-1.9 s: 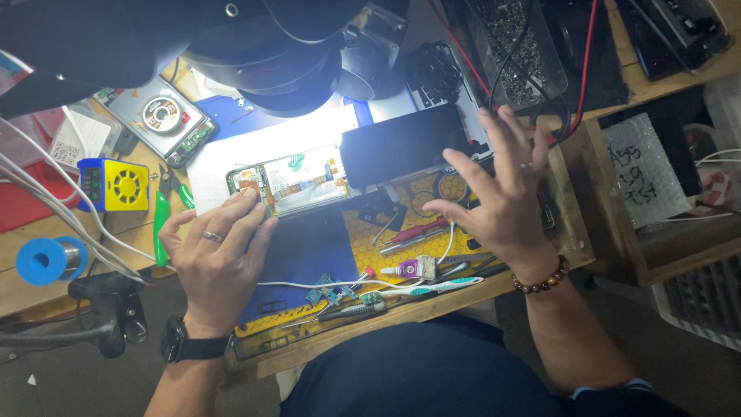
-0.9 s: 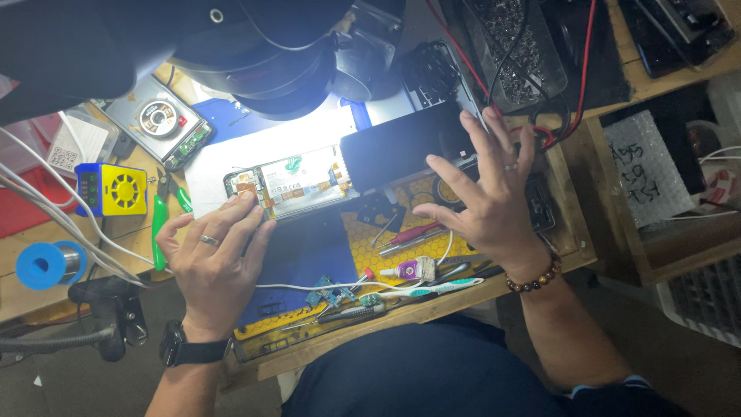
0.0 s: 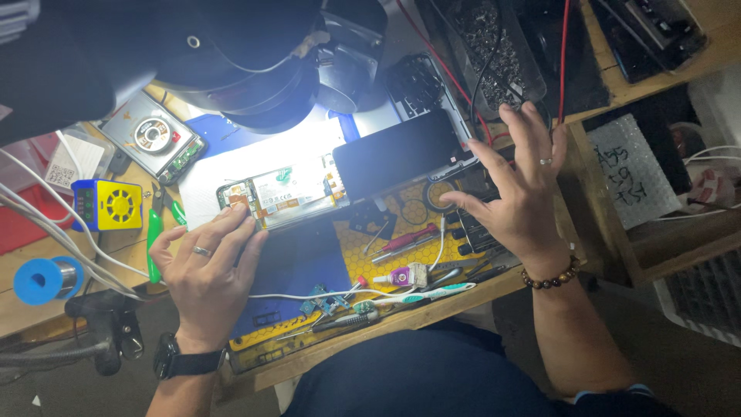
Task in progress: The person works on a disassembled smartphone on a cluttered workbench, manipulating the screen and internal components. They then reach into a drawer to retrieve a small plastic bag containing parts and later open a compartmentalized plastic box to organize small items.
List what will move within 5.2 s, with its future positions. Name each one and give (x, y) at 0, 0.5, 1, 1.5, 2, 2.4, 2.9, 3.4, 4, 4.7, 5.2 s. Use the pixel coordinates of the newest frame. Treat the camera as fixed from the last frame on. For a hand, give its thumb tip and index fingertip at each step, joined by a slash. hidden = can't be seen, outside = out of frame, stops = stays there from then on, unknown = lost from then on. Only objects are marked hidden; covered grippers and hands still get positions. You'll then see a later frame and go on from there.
left hand: (261, 233)/(254, 227) (261, 234)/(254, 224) (261, 230)/(255, 219) (275, 219)/(263, 208) (288, 216)/(271, 196) (292, 213)/(274, 195) (289, 209)/(273, 192) (287, 209)/(270, 195) (285, 208)/(270, 193) (260, 200)/(263, 191) (262, 198)/(264, 190)
right hand: (439, 203)/(467, 149) (425, 200)/(441, 122) (428, 198)/(453, 118) (339, 202)/(333, 194) (277, 174)/(277, 165) (279, 170)/(282, 165) (274, 172)/(278, 162) (276, 170)/(280, 170) (275, 170)/(275, 166) (286, 182)/(274, 177) (278, 186)/(276, 182)

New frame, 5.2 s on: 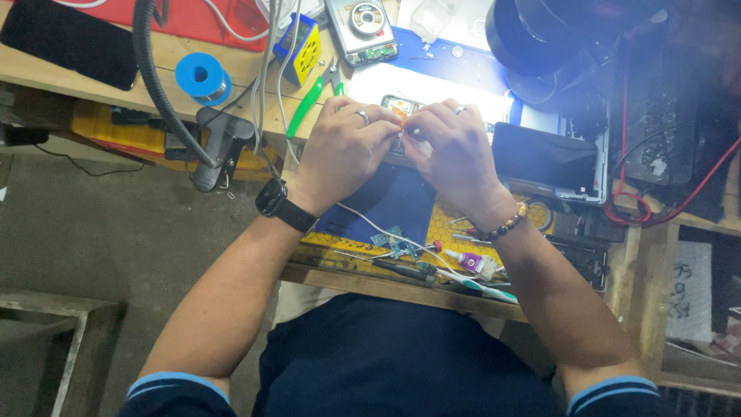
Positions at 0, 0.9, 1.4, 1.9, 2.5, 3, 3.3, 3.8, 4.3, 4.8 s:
right hand: (405, 137)/(410, 133) (407, 143)/(405, 139) (406, 145)/(405, 141) (404, 144)/(403, 139) (432, 101)/(425, 89) (424, 110)/(421, 104) (420, 111)/(416, 98) (415, 108)/(415, 98) (412, 108)/(415, 100) (509, 156)/(511, 127)

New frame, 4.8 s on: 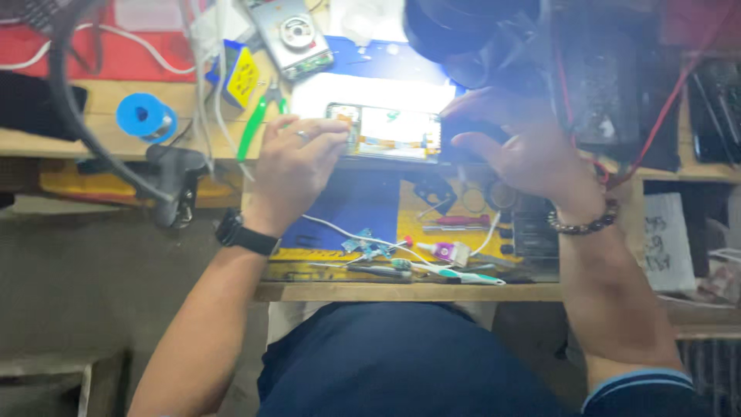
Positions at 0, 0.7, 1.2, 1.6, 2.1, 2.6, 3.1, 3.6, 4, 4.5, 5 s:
black phone screen with red tab: (486, 137) (488, 133) (486, 155) (446, 179) (427, 181) (445, 183) (468, 202) (450, 229) (423, 236) (342, 232) (297, 220)
bubble wrap pouch with three lines of writing: (664, 242) (664, 242) (664, 242) (664, 242) (664, 242) (664, 242) (664, 242) (664, 242) (664, 242) (637, 246) outside
left hand: (342, 147)/(346, 140) (337, 141)/(340, 132) (375, 181)/(351, 130) (436, 206)/(412, 152) (414, 188)/(412, 194) (415, 191)/(427, 179) (411, 193)/(435, 188) (395, 233)/(404, 220) (390, 245)/(398, 233) (317, 250)/(328, 232) (277, 242)/(282, 224)
right hand: (459, 142)/(454, 115) (480, 165)/(488, 107) (470, 195)/(502, 126) (429, 209)/(477, 153) (410, 218)/(465, 160) (456, 218)/(461, 191) (474, 223)/(479, 201) (469, 234)/(464, 206) (513, 238)/(511, 208) (624, 262)/(654, 247) (727, 238)/outside

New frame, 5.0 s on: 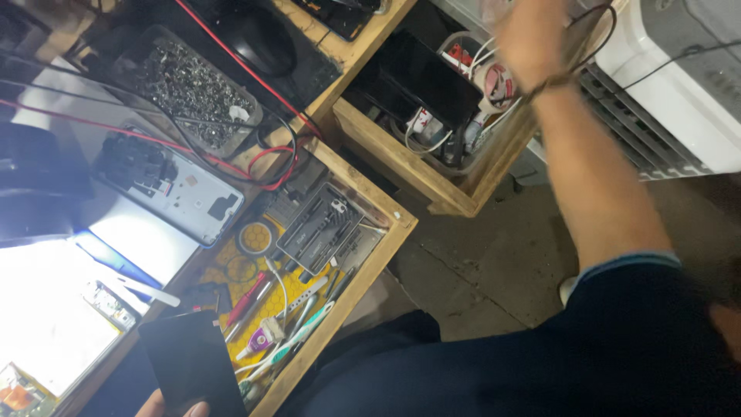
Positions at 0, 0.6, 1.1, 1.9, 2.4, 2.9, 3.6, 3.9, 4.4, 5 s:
black phone screen with red tab: (195, 371) (203, 374) (210, 377) (208, 374) (204, 376) (205, 378) (211, 364) (188, 353) (128, 400) (206, 335)
bubble wrap pouch marked Y20 XR-1: hidden hidden hidden hidden hidden hidden (461, 68) (318, 199) (187, 316) (150, 297)
bubble wrap pouch with three lines of writing: (498, 12) outside outside outside outside outside outside hidden hidden hidden
spare black phone screen: (428, 79) (463, 38) (499, 34) (476, 46) (476, 46) (476, 46) (476, 46) (476, 46) (476, 46) hidden
spare black phone screen: (382, 93) (382, 93) (382, 93) (418, 124) (424, 130) stops
right hand: (481, 15)/outside (450, 70)/(477, 9) (428, 64)/(442, 22) (442, 155)/(432, 91) (393, 61)/(396, 61) (400, 66)/(397, 59) (509, 103)/(513, 100) (380, 256)/(386, 253) (237, 387)/(212, 365) (215, 317)/(193, 299)

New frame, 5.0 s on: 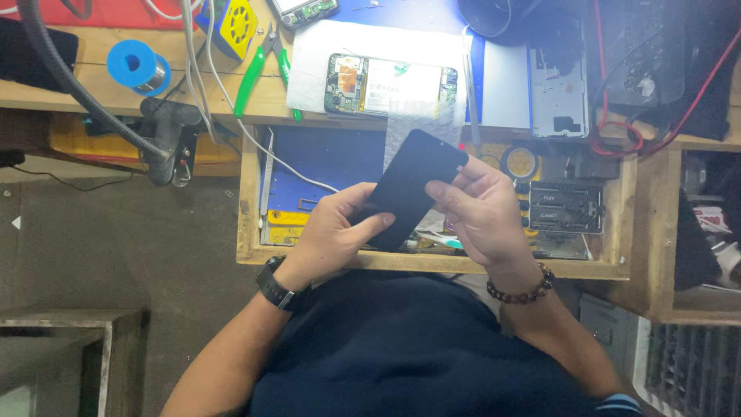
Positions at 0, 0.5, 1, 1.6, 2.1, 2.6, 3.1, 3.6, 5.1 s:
black phone screen with red tab: (411, 190) (444, 183) (563, 142) (638, 80) (551, 107) (463, 171) (455, 184) (441, 200) outside
bubble wrap pouch marked Y20 XR-1: (419, 130) (413, 152) (427, 168) (425, 194) (424, 218) (436, 228) (441, 217) (436, 210) outside
left hand: (391, 219)/(400, 196) (393, 205)/(397, 181) (409, 154)/(411, 150) (417, 195)/(405, 179) (415, 211)/(413, 190) (424, 214)/(436, 190) (435, 197)/(442, 182) (436, 187)/(442, 173) outside
right hand: (436, 188)/(430, 161) (472, 174)/(477, 149) (604, 146)/(614, 133) (719, 71)/(730, 41) (602, 91)/(617, 32) (485, 155)/(494, 115) (493, 151)/(493, 126) (481, 157)/(479, 135) (427, 169)/(426, 138)

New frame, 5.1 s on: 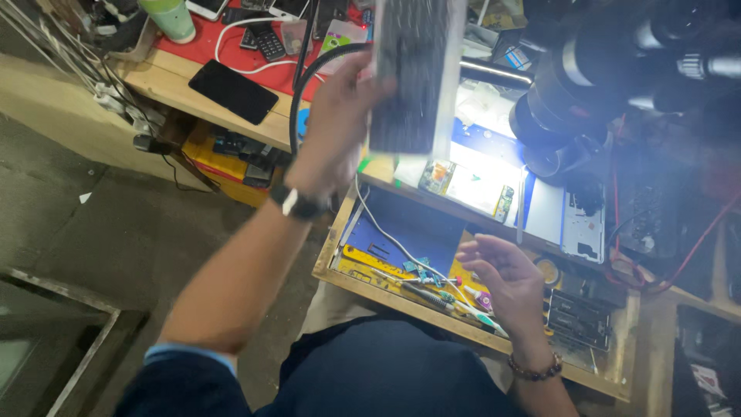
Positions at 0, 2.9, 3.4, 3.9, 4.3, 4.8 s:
right hand: (474, 261)/(477, 239) (500, 352)/(505, 341) (513, 346)/(513, 337) (510, 328)/(510, 322) (507, 315)/(506, 313) (457, 242)/(485, 191)

